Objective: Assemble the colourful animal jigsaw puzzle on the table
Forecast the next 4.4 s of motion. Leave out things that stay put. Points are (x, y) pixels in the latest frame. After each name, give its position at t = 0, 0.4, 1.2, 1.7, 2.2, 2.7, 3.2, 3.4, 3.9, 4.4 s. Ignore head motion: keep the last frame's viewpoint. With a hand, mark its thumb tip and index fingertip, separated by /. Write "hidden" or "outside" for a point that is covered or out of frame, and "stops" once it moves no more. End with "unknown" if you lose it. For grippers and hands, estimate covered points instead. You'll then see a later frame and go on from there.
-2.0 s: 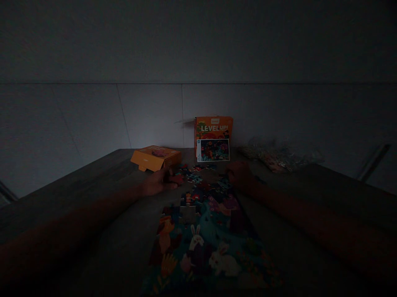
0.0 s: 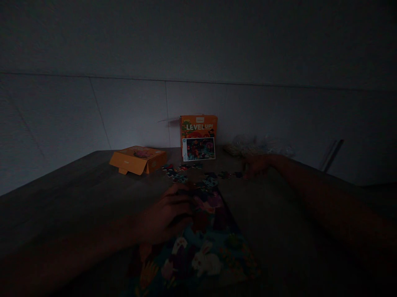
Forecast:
blue puzzle piece: (239, 175) (239, 173) (181, 197) (176, 206) (171, 211) (169, 217) stops
left hand: (191, 219)/(193, 222) (190, 213)/(194, 218) (179, 193)/(179, 195) (173, 197)/(166, 204) (174, 201)/(163, 211) (175, 206)/(156, 213) (174, 205)/(160, 213) (171, 187)/(160, 204) (176, 198)/(166, 210) (173, 192)/(167, 208)
right hand: (244, 170)/(246, 165) (239, 182)/(242, 174) (184, 193)/(195, 201) (195, 205)/(180, 198) (181, 206)/(184, 209) (181, 214)/(186, 214) (180, 215)/(187, 215) (181, 215)/(187, 215) (183, 215)/(178, 214) (183, 219)/(176, 222)

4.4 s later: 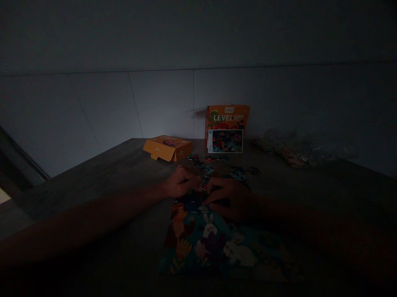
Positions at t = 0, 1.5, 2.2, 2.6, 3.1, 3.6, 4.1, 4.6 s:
dark red puzzle piece with teal patch: hidden hidden hidden hidden (192, 171) (199, 180) (192, 164) (197, 173)
left hand: (203, 180)/(195, 194) (204, 191)/(187, 196) (205, 191)/(187, 197) (201, 188)/(188, 193) (190, 174)/(196, 176) (207, 190)/(208, 180) (194, 167)/(193, 163) (204, 174)/(199, 169)
right hand: (211, 207)/(204, 208) (221, 205)/(203, 207) (220, 202)/(204, 205) (219, 199)/(212, 207) (225, 199)/(227, 208) (213, 185)/(209, 176) (221, 179)/(216, 168) (225, 164)/(223, 170)

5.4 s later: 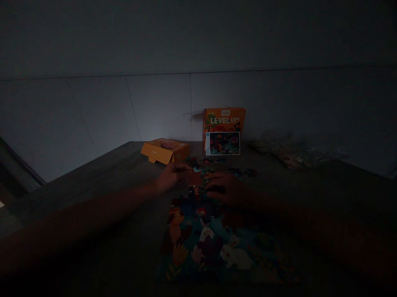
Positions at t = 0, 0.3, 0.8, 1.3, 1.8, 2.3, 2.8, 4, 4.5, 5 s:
dark red puzzle piece with teal patch: (194, 177) (162, 189) (165, 202) (146, 217) (151, 229) (160, 225) (157, 228) (149, 238) (150, 231) (154, 218)
left hand: (192, 173)/(192, 176) (162, 186)/(164, 186) (157, 206)/(171, 193) (144, 224)/(160, 208) (135, 248)/(146, 220) (145, 246)/(152, 217) (144, 255)/(165, 221) (155, 227)/(154, 216) (157, 223)/(162, 218) (146, 231)/(157, 213)

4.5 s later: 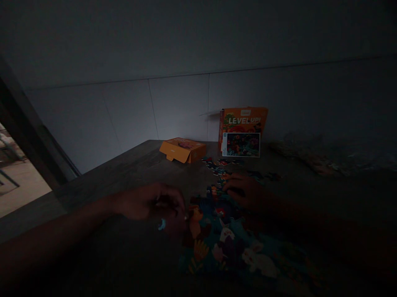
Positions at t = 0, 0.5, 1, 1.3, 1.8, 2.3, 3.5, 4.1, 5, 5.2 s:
dark red puzzle piece with teal patch: (172, 224) (175, 213) (176, 214) (178, 216) (175, 223) (175, 231) (176, 219) (173, 222) (170, 221) (174, 217)
left hand: (179, 217)/(183, 213) (168, 224)/(177, 208) (168, 233)/(170, 208) (171, 235)/(173, 212) (178, 227)/(173, 215) (164, 249)/(179, 221) (172, 231)/(174, 221) (175, 231)/(174, 213) (162, 225)/(172, 199) (164, 235)/(175, 210)

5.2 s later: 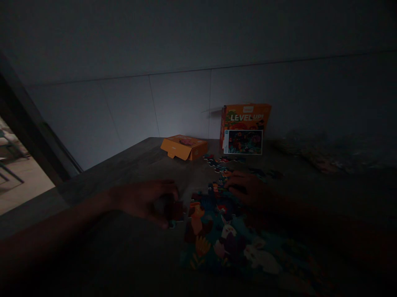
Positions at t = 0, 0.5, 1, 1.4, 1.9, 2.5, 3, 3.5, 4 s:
dark red puzzle piece with teal patch: (176, 214) (175, 217) (176, 220) stops
left hand: (165, 230)/(176, 207) (167, 220)/(181, 205) (161, 229)/(175, 215) (165, 230)/(178, 215) (165, 225)/(185, 219) (167, 227)/(187, 221) (169, 229)/(189, 222) (165, 228)/(180, 209) (166, 227)/(182, 211)

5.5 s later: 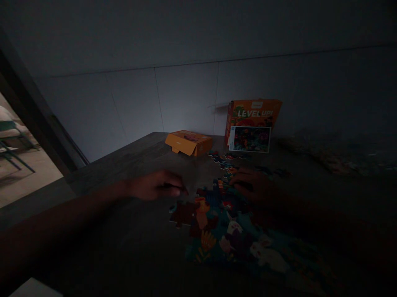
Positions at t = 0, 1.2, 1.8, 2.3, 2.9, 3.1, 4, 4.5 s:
dark red puzzle piece with teal patch: (183, 214) (180, 210) (181, 207) (187, 206) (181, 218) (180, 216) (180, 213) (181, 212)
left hand: (182, 196)/(186, 200) (175, 233)/(189, 206) (186, 200)/(188, 203) (178, 216)/(192, 211) (170, 233)/(191, 211) (171, 229)/(188, 213) (169, 205)/(180, 208) (171, 232)/(186, 208)
right hand: (236, 184)/(231, 187) (232, 247)/(205, 223) (232, 259)/(200, 227) (233, 262)/(201, 227) (233, 260)/(201, 227) stops

